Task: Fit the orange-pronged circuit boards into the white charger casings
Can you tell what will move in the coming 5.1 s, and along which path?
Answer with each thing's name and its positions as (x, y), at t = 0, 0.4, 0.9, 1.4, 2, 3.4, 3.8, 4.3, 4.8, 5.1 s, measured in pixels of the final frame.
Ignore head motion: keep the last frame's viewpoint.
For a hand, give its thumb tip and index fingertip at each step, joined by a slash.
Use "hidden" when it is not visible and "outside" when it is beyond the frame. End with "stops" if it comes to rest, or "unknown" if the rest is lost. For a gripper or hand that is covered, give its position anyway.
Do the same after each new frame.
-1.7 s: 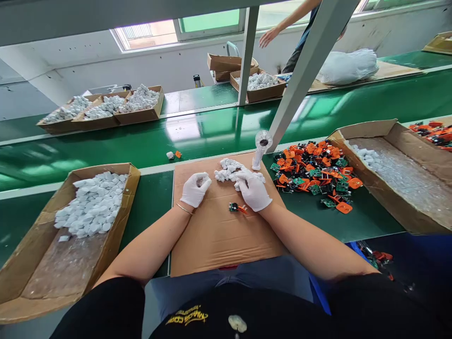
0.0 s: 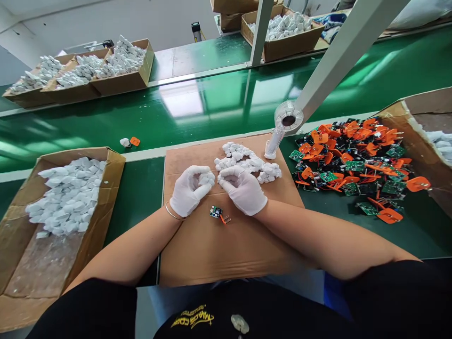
circuit board with orange plug plate: (220, 214) (220, 214) (220, 214) (220, 214) (220, 214) (219, 217) (218, 219) (210, 206) stops
small cluster of white pieces: (206, 178) (207, 179) (206, 180) hidden hidden (197, 169) stops
left hand: (214, 184)/(208, 172) (215, 185)/(212, 173) (217, 185)/(207, 178) (218, 190)/(215, 186) (216, 199)/(212, 192) (214, 225)/(219, 215) (211, 220)/(216, 218) (209, 211)/(208, 199) (207, 205)/(203, 187) (208, 206)/(206, 189)
right hand: (218, 181)/(221, 176) (219, 182)/(220, 177) (216, 188)/(216, 180) (212, 194)/(210, 184) (216, 197)/(213, 191) (214, 182)/(221, 180) (214, 182)/(212, 178) (212, 190)/(213, 186) (211, 200)/(213, 190) (211, 201)/(210, 188)

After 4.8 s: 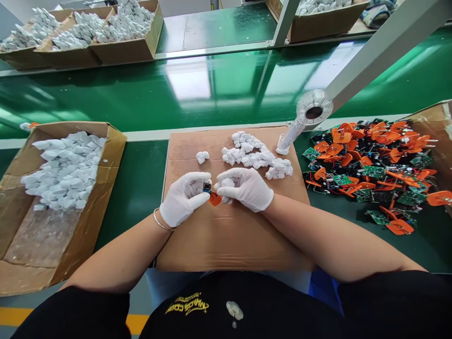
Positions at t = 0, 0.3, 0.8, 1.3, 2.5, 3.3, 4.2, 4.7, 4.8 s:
circuit board with orange plug plate: (211, 193) (212, 193) (212, 194) (213, 194) (216, 197) (213, 204) (215, 205) (215, 208) (216, 209)
white casing piece: hidden hidden hidden hidden (219, 192) (220, 202) (218, 195) (220, 199) (220, 200)
left hand: (210, 195)/(208, 177) (212, 196)/(210, 179) (212, 198)/(212, 180) (212, 197)/(212, 181) (215, 202)/(216, 188) (217, 209)/(219, 198) (220, 210)/(219, 195) (222, 212)/(221, 201) (223, 212)/(222, 201)
right hand: (216, 191)/(218, 181) (215, 192)/(216, 178) (217, 188)/(218, 178) (218, 184)/(219, 175) (216, 196)/(220, 189) (217, 210)/(218, 190) (217, 208)/(215, 193) (217, 214)/(215, 200) (218, 213)/(218, 199)

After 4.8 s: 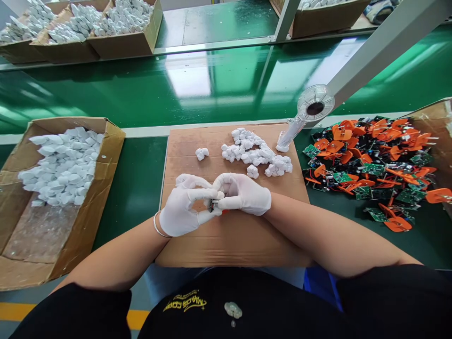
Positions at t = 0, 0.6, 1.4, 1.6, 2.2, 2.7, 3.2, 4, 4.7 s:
circuit board with orange plug plate: (215, 205) (217, 204) (217, 208) (220, 204) (223, 202) (223, 204) (207, 209) (222, 222) (222, 205)
white casing piece: (220, 196) (219, 195) (216, 211) (215, 210) (217, 208) (216, 212) (211, 209) (211, 214) (212, 208)
left hand: (222, 209)/(222, 197) (221, 205)/(220, 195) (219, 216)/(223, 201) (218, 207)/(219, 203) (218, 207)/(222, 208) (223, 211)/(213, 205) (219, 204)/(219, 199) (222, 224)/(227, 200) unknown
right hand: (217, 209)/(217, 196) (217, 205)/(216, 194) (215, 221)/(213, 206) (213, 225)/(216, 210) (214, 229)/(213, 208) (220, 227)/(214, 207) (216, 216)/(210, 206) (221, 216)/(220, 199) (225, 199)/(218, 198)

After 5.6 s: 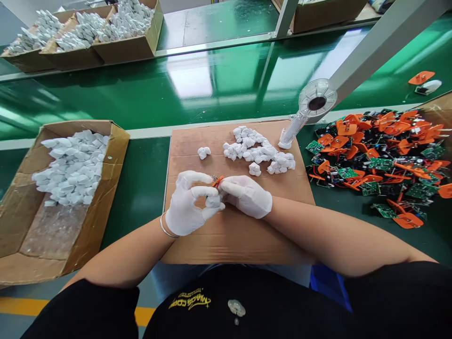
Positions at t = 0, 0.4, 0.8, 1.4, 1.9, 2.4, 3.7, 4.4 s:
circuit board with orange plug plate: (215, 189) (217, 189) (218, 195) (217, 194) (215, 203) hidden (195, 150) hidden
white casing piece: (213, 201) (212, 201) (213, 207) (214, 207) (215, 204) (212, 204) (179, 145) hidden
left hand: (220, 200)/(214, 194) (221, 199)/(219, 193) (224, 201)/(222, 204) (221, 201)/(212, 197) (220, 210)/(227, 194) (222, 201)/(222, 193) (194, 149)/(184, 132) (224, 95)/(216, 78)
right hand: (218, 187)/(214, 200) (210, 213)/(214, 204) (205, 219)/(220, 204) (210, 219)/(216, 204) (223, 207)/(219, 206) (216, 208)/(217, 205) (216, 176)/(210, 174) (201, 211)/(201, 193)

